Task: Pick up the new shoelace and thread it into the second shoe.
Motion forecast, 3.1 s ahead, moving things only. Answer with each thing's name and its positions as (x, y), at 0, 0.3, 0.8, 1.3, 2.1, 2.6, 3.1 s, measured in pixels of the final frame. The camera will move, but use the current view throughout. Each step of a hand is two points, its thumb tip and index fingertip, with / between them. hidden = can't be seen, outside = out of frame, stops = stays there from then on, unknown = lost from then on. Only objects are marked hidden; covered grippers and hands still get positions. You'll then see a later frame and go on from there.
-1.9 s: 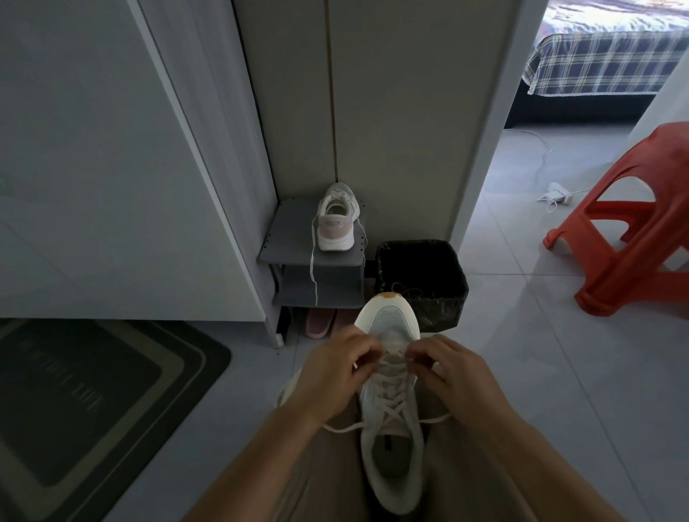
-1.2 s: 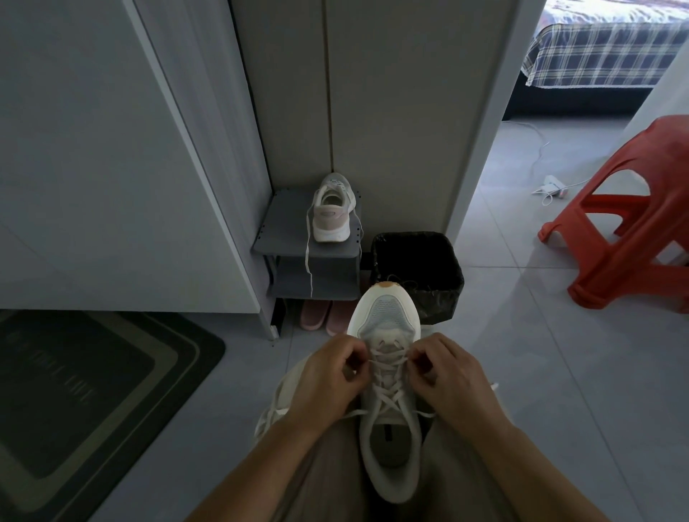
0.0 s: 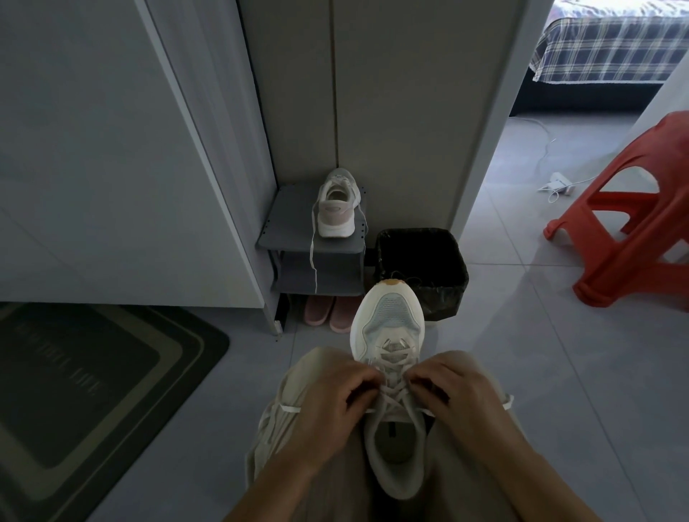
left hand: (381, 391)/(384, 382) (377, 384)/(382, 376) (368, 373)/(370, 371) (371, 376)/(374, 374) (376, 393)/(381, 394) (369, 406)/(369, 413) (368, 377)/(377, 373)
right hand: (408, 388)/(406, 383) (405, 386)/(407, 380) (410, 377)/(412, 374) (411, 383)/(410, 375) (411, 392)/(414, 392) (429, 403)/(429, 424) (426, 375)/(420, 375)

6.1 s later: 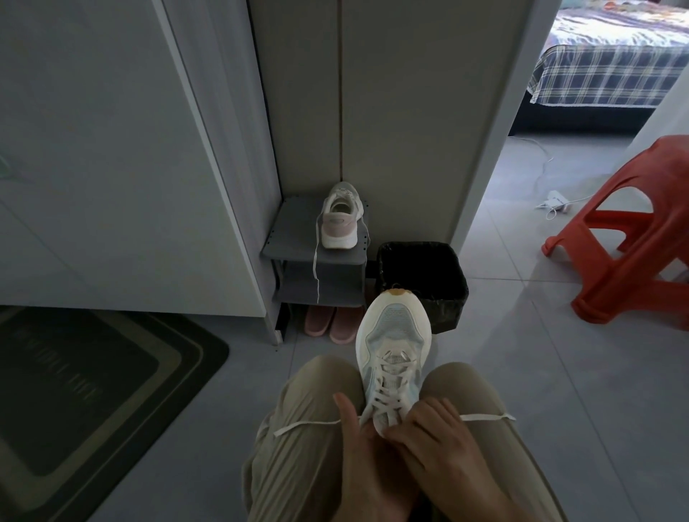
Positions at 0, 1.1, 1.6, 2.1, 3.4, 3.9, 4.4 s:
white and pale blue sneaker: hidden hidden (394, 371) (387, 367) (389, 373) (394, 377) (394, 385)

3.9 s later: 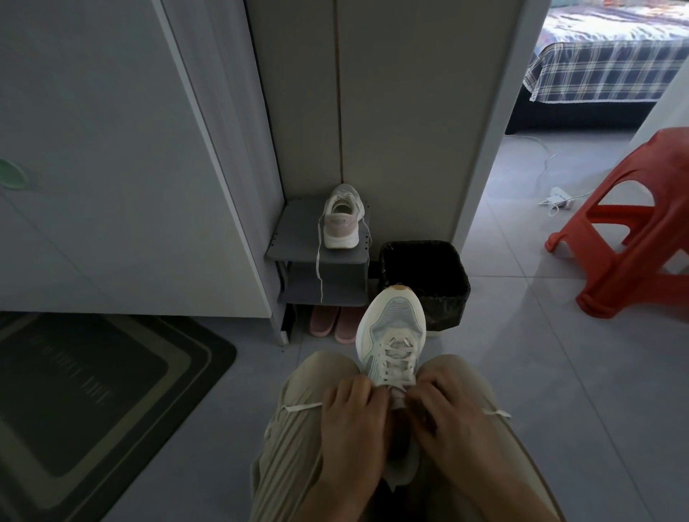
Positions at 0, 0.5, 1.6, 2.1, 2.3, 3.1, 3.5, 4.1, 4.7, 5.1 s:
left hand: (399, 414)/(391, 411) (384, 410)/(373, 404) (375, 401)/(364, 398) (356, 351)/(358, 354) (373, 344)/(378, 337) (397, 337)/(387, 337) (397, 334)/(390, 341) (396, 337)/(397, 340) (382, 352)/(383, 350) (385, 348)/(385, 346)
right hand: (406, 408)/(409, 399) (410, 405)/(416, 404) (399, 385)/(404, 378) (427, 358)/(419, 367) (408, 341)/(405, 341) (401, 330)/(395, 326) (407, 335)/(403, 332) (410, 347)/(412, 348) (403, 351)/(404, 346) (402, 353)/(397, 347)

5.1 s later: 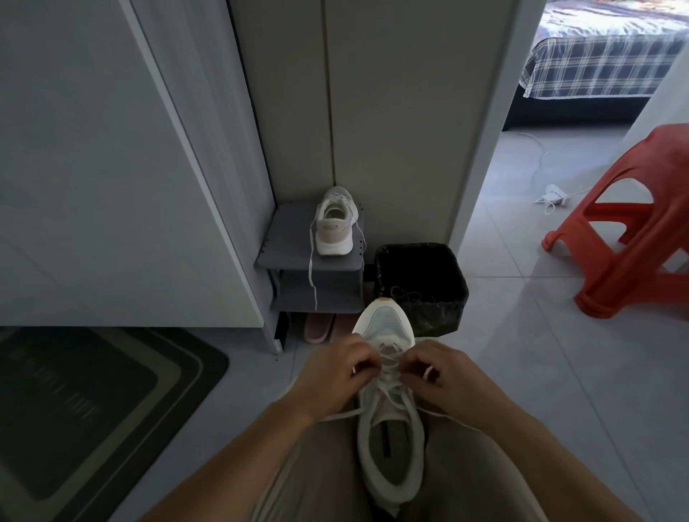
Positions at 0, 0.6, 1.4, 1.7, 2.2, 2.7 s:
white and pale blue sneaker: (389, 401) (388, 401) (385, 402) (385, 400) (386, 400) (369, 313)
white shoelace: (389, 377) (388, 378) (389, 380) (387, 379) (388, 380) (381, 292)
left hand: (382, 368)/(381, 365) (375, 378)/(379, 375) (367, 409)/(367, 404) (345, 420)/(343, 430) (387, 449)/(366, 381) (365, 331)/(368, 323)
right hand: (400, 372)/(395, 366) (400, 375)/(397, 379) (412, 405)/(417, 410) (433, 413)/(440, 421) (416, 406)/(421, 400) (387, 330)/(388, 294)

